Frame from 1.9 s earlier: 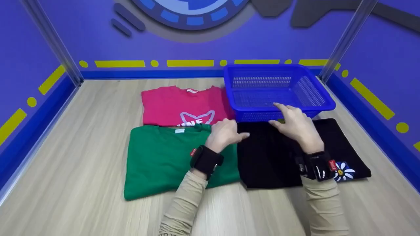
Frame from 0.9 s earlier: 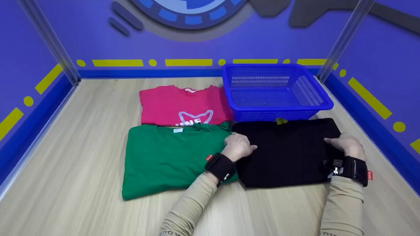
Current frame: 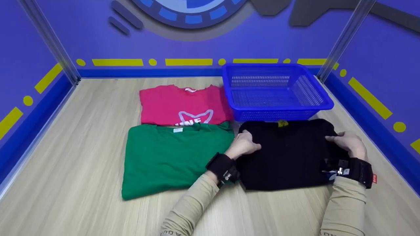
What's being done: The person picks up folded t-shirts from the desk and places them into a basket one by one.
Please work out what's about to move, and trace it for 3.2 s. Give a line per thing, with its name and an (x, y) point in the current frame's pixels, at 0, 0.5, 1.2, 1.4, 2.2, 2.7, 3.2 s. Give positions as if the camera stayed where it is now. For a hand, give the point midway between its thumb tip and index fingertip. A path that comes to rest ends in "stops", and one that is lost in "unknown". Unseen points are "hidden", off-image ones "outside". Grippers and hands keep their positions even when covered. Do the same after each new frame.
black t-shirt with daisy print: (295, 155) (299, 156) (312, 153) (316, 148) (304, 119) (301, 107) (300, 94)
left hand: (255, 142) (259, 143) (270, 145) (271, 142) (256, 114) (246, 106) (243, 99)
right hand: (332, 139) (332, 141) (354, 128) (358, 127) (354, 112) (354, 103) (353, 97)

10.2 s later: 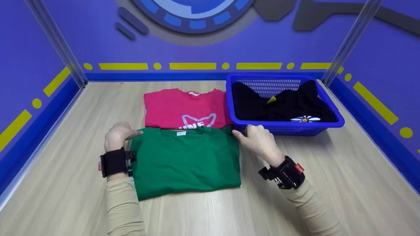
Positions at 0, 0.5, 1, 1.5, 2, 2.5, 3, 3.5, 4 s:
green t-shirt: (184, 161) (185, 161) (185, 161) (186, 161) (186, 161) (186, 159) (186, 140) (192, 124) (197, 116)
left hand: (140, 137) (143, 142) (148, 137) (153, 141) (153, 142) (155, 139) (153, 125) (154, 114) (157, 108)
right hand: (243, 139) (238, 147) (234, 147) (228, 150) (223, 150) (220, 146) (224, 134) (235, 122) (245, 115)

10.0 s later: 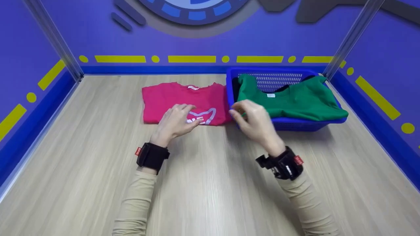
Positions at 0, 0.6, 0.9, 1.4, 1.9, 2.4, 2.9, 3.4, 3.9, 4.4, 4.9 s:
pink t-shirt with star print: (186, 103) (186, 103) (186, 105) (186, 106) (186, 117) (185, 122) (186, 122) (186, 131) (187, 132) (187, 138) (189, 140)
left hand: (201, 117) (193, 128) (191, 131) (190, 135) (187, 143) (185, 132) (181, 133) (180, 138) (184, 138) (182, 141) (160, 134)
right hand: (234, 112) (215, 130) (218, 132) (218, 136) (221, 154) (222, 138) (222, 138) (225, 147) (219, 144) (219, 153) (230, 141)

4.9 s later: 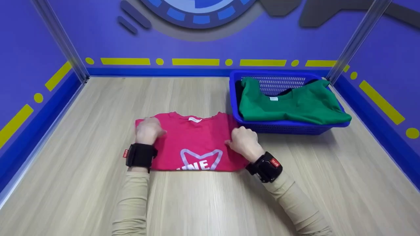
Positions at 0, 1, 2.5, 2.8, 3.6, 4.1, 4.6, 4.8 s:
pink t-shirt with star print: (192, 142) (194, 143) (189, 120) (196, 108) (222, 90) (231, 87) (250, 90) (257, 91)
left hand: (163, 136) (163, 140) (152, 115) (155, 106) (171, 95) (176, 93) (193, 97) (202, 98)
right hand: (232, 143) (231, 142) (226, 118) (238, 107) (274, 93) (285, 93) (301, 94) (307, 94)

